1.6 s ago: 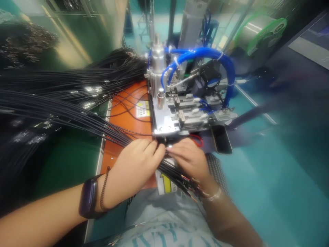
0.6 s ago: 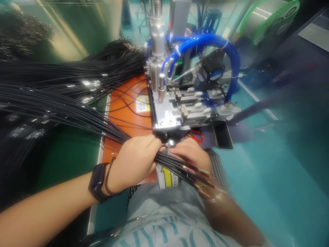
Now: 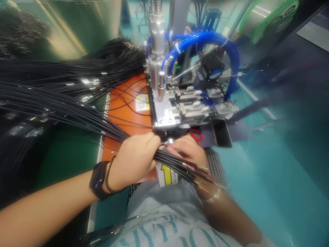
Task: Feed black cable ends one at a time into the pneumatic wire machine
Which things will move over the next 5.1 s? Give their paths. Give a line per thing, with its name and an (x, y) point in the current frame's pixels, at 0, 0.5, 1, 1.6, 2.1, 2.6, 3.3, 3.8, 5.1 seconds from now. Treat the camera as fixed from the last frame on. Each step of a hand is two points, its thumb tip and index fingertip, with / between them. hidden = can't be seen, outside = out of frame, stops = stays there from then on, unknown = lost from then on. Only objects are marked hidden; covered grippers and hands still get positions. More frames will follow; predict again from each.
bundle of black cables: (103, 126) (103, 126) (104, 126) (104, 126) (105, 123) (106, 123) (110, 125) stops
left hand: (155, 148)/(153, 152) (152, 148)/(152, 151) (152, 148)/(152, 151) (152, 150)/(152, 152) (156, 150)/(157, 154) (157, 146)/(166, 142) (157, 149)/(166, 144) (157, 153)/(171, 141) (161, 153)/(171, 143)
right hand: (169, 150)/(167, 154) (171, 144)/(170, 147) (168, 147)/(167, 147) (168, 145)/(173, 148) (168, 148)/(167, 145) (174, 140)/(175, 144) (175, 141)/(174, 145) (176, 139)/(175, 145) (176, 141)/(175, 143)

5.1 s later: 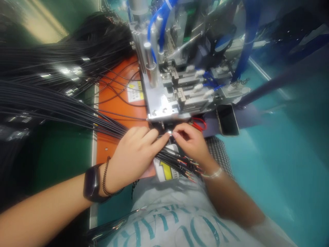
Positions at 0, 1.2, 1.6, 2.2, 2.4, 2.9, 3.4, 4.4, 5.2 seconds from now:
bundle of black cables: (97, 121) (99, 122) (94, 119) (86, 118) (88, 120) (90, 123) (86, 122) (77, 113) (82, 118)
left hand: (158, 147)/(169, 136) (151, 148)/(168, 135) (155, 144)/(167, 135) (154, 144)/(158, 140) (151, 146)/(158, 142) (147, 151)/(153, 145) (147, 155)/(153, 149) (144, 139)/(150, 143) (150, 151)/(163, 138)
right hand: (175, 134)/(174, 135) (173, 132)/(173, 136) (172, 131)/(174, 136) (171, 130)/(172, 134) (170, 130)/(171, 137) (170, 128)/(174, 137) (178, 138)/(175, 135) (173, 148)/(165, 144) (166, 138)/(162, 137)

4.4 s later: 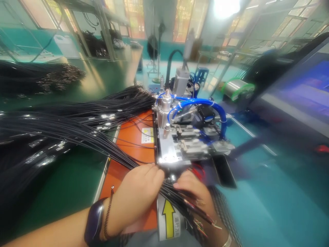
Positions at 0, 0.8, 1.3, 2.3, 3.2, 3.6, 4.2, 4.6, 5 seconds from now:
bundle of black cables: (111, 150) (111, 154) (112, 153) (113, 157) (117, 157) (118, 155) (120, 155) (121, 156) (118, 155)
left hand: (154, 180)/(158, 185) (157, 194)/(169, 181) (161, 187)/(169, 182) (159, 190)/(163, 191) (159, 187)/(166, 181) (162, 186)/(175, 178) (163, 184)/(175, 177) (162, 185)/(175, 177) (163, 185)/(167, 180)
right hand: (179, 193)/(173, 188) (173, 182)/(169, 181) (173, 182)/(170, 180) (177, 180)/(175, 183) (173, 179)/(172, 181) (180, 179)/(178, 183) (178, 178)/(178, 182) (177, 175)/(177, 179) (178, 174)/(176, 174)

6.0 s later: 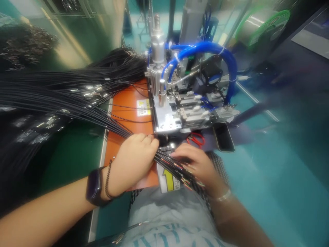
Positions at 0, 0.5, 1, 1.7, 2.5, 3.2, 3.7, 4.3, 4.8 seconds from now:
bundle of black cables: (107, 122) (107, 124) (102, 124) (102, 127) (104, 128) (108, 124) (115, 126) (120, 130) (122, 131)
left hand: (149, 150)/(154, 150) (153, 151)/(160, 146) (155, 156)/(160, 153) (152, 152)/(157, 153) (151, 151)/(154, 154) (156, 148)/(167, 144) (157, 150)/(172, 146) (155, 153)/(172, 145) (157, 154)/(172, 145)
right hand: (176, 165)/(171, 158) (177, 158)/(171, 152) (163, 153)/(160, 153) (176, 149)/(172, 144) (174, 147)/(171, 149) (175, 144)/(175, 149) (175, 146)/(177, 150) (176, 143)/(175, 144) (176, 144)/(176, 146)

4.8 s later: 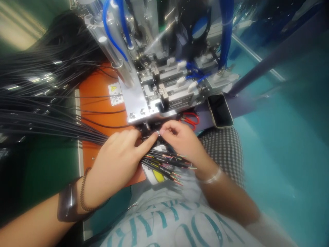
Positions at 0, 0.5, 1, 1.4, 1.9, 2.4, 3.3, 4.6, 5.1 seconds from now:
bundle of black cables: (82, 132) (74, 130) (72, 133) (67, 132) (56, 124) (56, 127) (32, 124) (59, 133) (42, 143)
left hand: (139, 148)/(156, 134) (138, 146)/(149, 136) (137, 157)/(142, 142) (134, 159)/(140, 148) (120, 145)/(130, 141) (130, 146)/(135, 143) (95, 138)/(107, 138) (139, 146)/(135, 151) (137, 150)/(137, 151)
right hand: (161, 132)/(161, 135) (160, 131)/(156, 130) (160, 131)/(162, 132) (165, 166)/(158, 166) (156, 155)/(149, 146) (154, 143)/(149, 139) (197, 186)/(181, 188) unknown

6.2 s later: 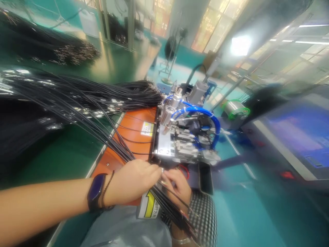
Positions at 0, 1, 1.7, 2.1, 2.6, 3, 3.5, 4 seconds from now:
bundle of black cables: (108, 139) (114, 142) (120, 138) (123, 139) (119, 140) (119, 141) stops
left hand: (154, 178)/(160, 175) (154, 176)/(153, 175) (152, 171)/(160, 169) (153, 171)/(158, 170) (152, 172)/(162, 170) stops
right hand: (166, 177)/(163, 177) (165, 172)/(164, 175) (166, 172)/(163, 176) (166, 172)/(164, 174) (168, 169)/(165, 169) (166, 170)/(165, 172) stops

